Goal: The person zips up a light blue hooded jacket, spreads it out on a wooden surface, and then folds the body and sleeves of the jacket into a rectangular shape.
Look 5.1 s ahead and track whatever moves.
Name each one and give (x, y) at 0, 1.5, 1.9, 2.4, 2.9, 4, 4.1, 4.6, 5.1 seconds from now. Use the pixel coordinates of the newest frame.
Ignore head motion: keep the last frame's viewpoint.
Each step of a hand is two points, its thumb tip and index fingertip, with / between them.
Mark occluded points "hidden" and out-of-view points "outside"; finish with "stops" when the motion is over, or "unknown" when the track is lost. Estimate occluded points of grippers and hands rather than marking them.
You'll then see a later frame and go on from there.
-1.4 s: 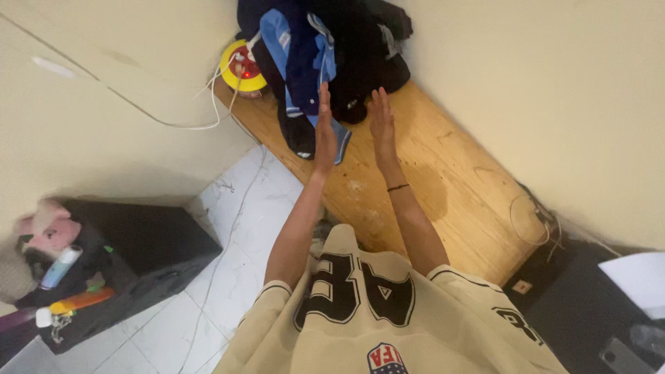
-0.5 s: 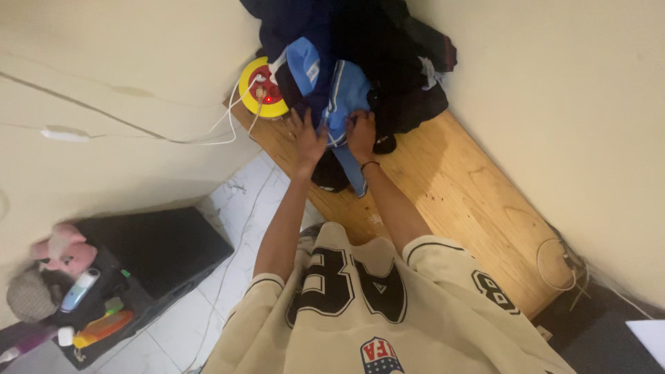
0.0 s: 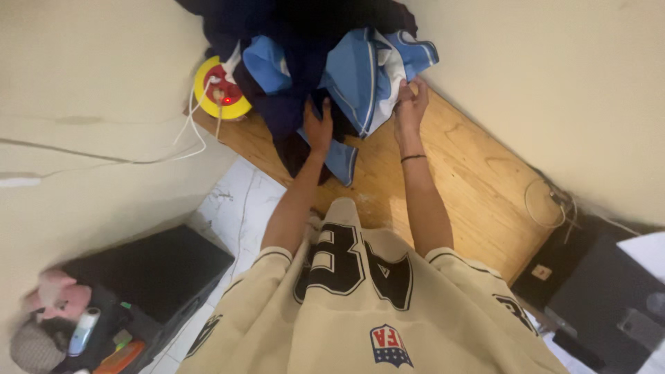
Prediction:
light blue zip jacket: (359, 83) (353, 85) (353, 84) (346, 86) (357, 104) (347, 115) (356, 120) (376, 150) (398, 145)
dark navy jacket: (291, 73) (314, 77) (280, 60) (249, 65) (186, 92) stops
left hand: (327, 100)/(310, 95) (348, 128)/(345, 134) (313, 67)/(286, 62) (284, 68)/(247, 72) (338, 98)/(340, 110) (384, 137)/(350, 104) (391, 141)/(363, 110) (346, 122)/(348, 115) (364, 174)/(354, 162)
right hand: (404, 84)/(409, 81) (361, 104)/(378, 84) (361, 132)/(368, 134) (367, 132)/(374, 133) (362, 103)/(368, 79) (388, 166)/(412, 153) (377, 170)/(404, 151) (461, 162)/(455, 155) (389, 176)/(400, 170)

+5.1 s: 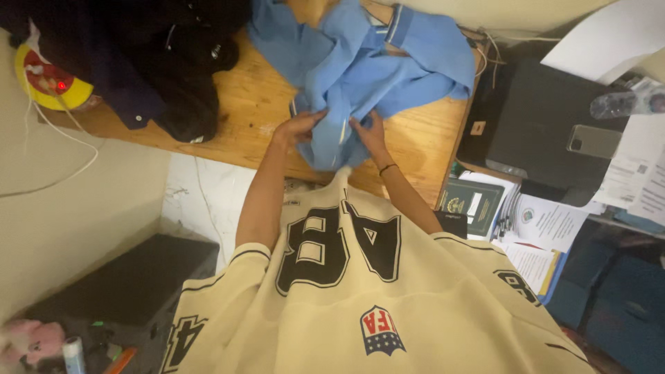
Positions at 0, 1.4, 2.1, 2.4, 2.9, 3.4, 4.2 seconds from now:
light blue zip jacket: (355, 73) (350, 98) (355, 96) (354, 97) (357, 97) (355, 82) (355, 75)
left hand: (328, 119)/(316, 111) (336, 70)/(327, 52) (349, 53)/(346, 41) (350, 47)/(339, 50) (355, 71)/(353, 64) (340, 110)/(332, 112) (341, 118)/(338, 122)
right hand: (354, 115)/(363, 107) (358, 82)/(357, 55) (356, 58)/(358, 36) (357, 64)/(355, 53) (383, 23)/(381, 30) (375, 52)/(387, 65) (348, 96)/(362, 112)

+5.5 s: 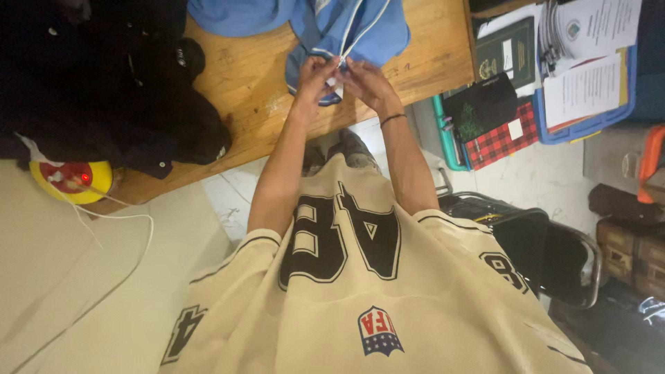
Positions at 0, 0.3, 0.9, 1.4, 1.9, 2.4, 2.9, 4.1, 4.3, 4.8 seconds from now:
light blue zip jacket: (335, 23) (334, 29) (323, 33) (316, 49) (316, 47) (335, 57) (328, 44) (324, 28) (325, 33) (324, 36)
left hand: (337, 60)/(327, 65) (340, 67)/(341, 66) (313, 49)/(313, 49) (249, 60)/(218, 59) (229, 86)/(214, 69) (302, 75)/(295, 45) (285, 36)/(272, 8) (235, 89)/(223, 59) (251, 73)/(251, 47) (257, 65)/(247, 54)
right hand: (353, 56)/(351, 59) (355, 65)/(350, 67) (360, 75)/(359, 74) (391, 63)/(396, 56) (429, 78)/(428, 60) (365, 90)/(362, 84) (358, 69)/(358, 52) (335, 72)/(335, 48) (329, 92)/(331, 82) (372, 62)/(383, 43)

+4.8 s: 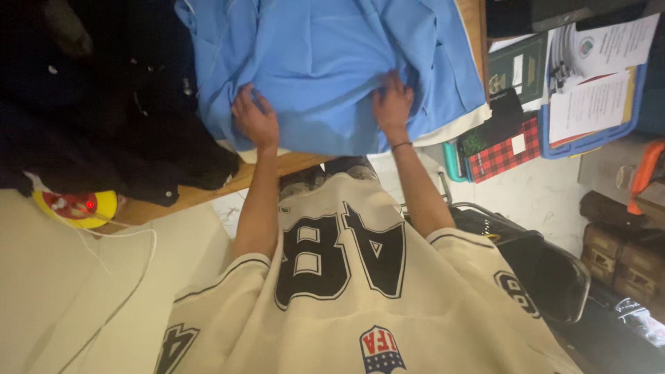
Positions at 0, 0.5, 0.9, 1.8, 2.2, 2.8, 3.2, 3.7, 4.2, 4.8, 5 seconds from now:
light blue zip jacket: (327, 68) (326, 72) (323, 83) (339, 64) (354, 57) (353, 73) (339, 78) (329, 88) (316, 92) (310, 84) (296, 88)
left hand: (260, 96)/(250, 86) (290, 24)/outside outside (256, 83)/(227, 62) (298, 118)/(240, 79) (332, 149)/(325, 135) (311, 136)/(308, 128) (293, 127)/(271, 97) (306, 120)/(292, 92) (318, 103)/(311, 85) (365, 99)/(367, 76)
right hand: (376, 92)/(387, 74) outside outside (402, 32)/(410, 9) (320, 119)/(315, 91) (366, 151)/(381, 131) (370, 118)/(367, 107) (375, 116)/(378, 96) (388, 112)/(396, 92) (387, 132)/(399, 110) (376, 152)/(380, 130)

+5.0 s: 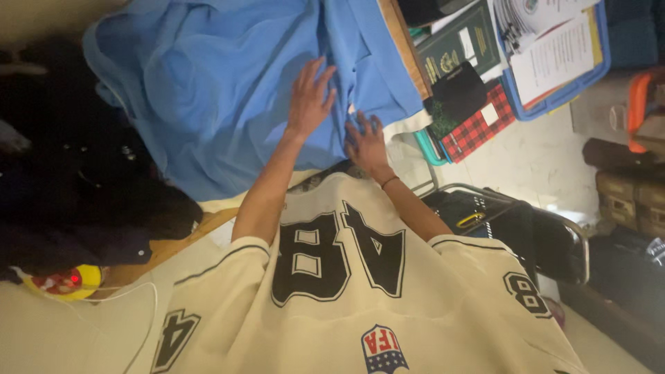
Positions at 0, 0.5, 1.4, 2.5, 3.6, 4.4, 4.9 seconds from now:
light blue zip jacket: (260, 88) (267, 64) (290, 56) (330, 11) (306, 43) (309, 34) (265, 38)
left hand: (333, 91)/(330, 68) (361, 107)/(367, 76) (187, 50)/(164, 48) (249, 60)/(240, 71) (199, 2)/(174, 6) (297, 44)/(276, 9) (261, 51)/(240, 38)
right hand: (352, 144)/(352, 121) (383, 38)/(389, 22) outside (278, 17)/(275, 28) (363, 31)/(362, 30) (407, 50)/(427, 34) (306, 95)/(303, 71)

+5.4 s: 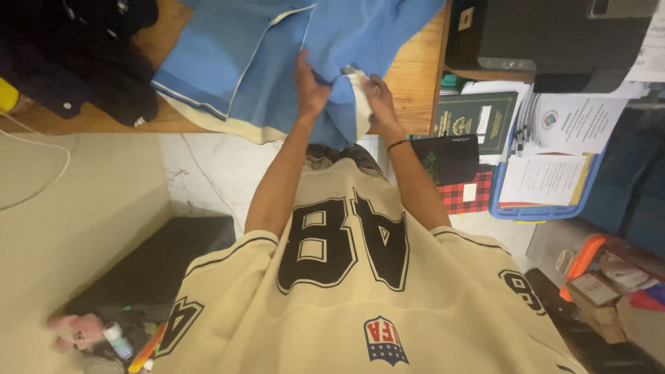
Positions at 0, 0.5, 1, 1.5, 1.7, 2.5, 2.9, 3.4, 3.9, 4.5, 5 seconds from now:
light blue zip jacket: (301, 52) (294, 57) (297, 40) (329, 39) (337, 36) (362, 35) (357, 43) (349, 42) (353, 46) (343, 53) (324, 63)
left hand: (328, 84)/(308, 55) (292, 55)/(275, 40) (232, 28)/(230, 22) (270, 11)/(265, 7) (285, 14)/outside (271, 0)/outside (276, 30)/(282, 49) (283, 44)/(282, 53) (265, 58)/(256, 49) (266, 15)/(258, 27) (203, 0)/outside
right hand: (359, 86)/(372, 74) (322, 104)/(307, 100) (360, 57)/(366, 46) (330, 66)/(362, 42) (361, 54)/(393, 18) (374, 33)/(393, 26) (303, 83)/(319, 76) (305, 84)/(320, 71) (366, 129)/(375, 125) (337, 82)/(342, 70) (321, 79)/(325, 60)

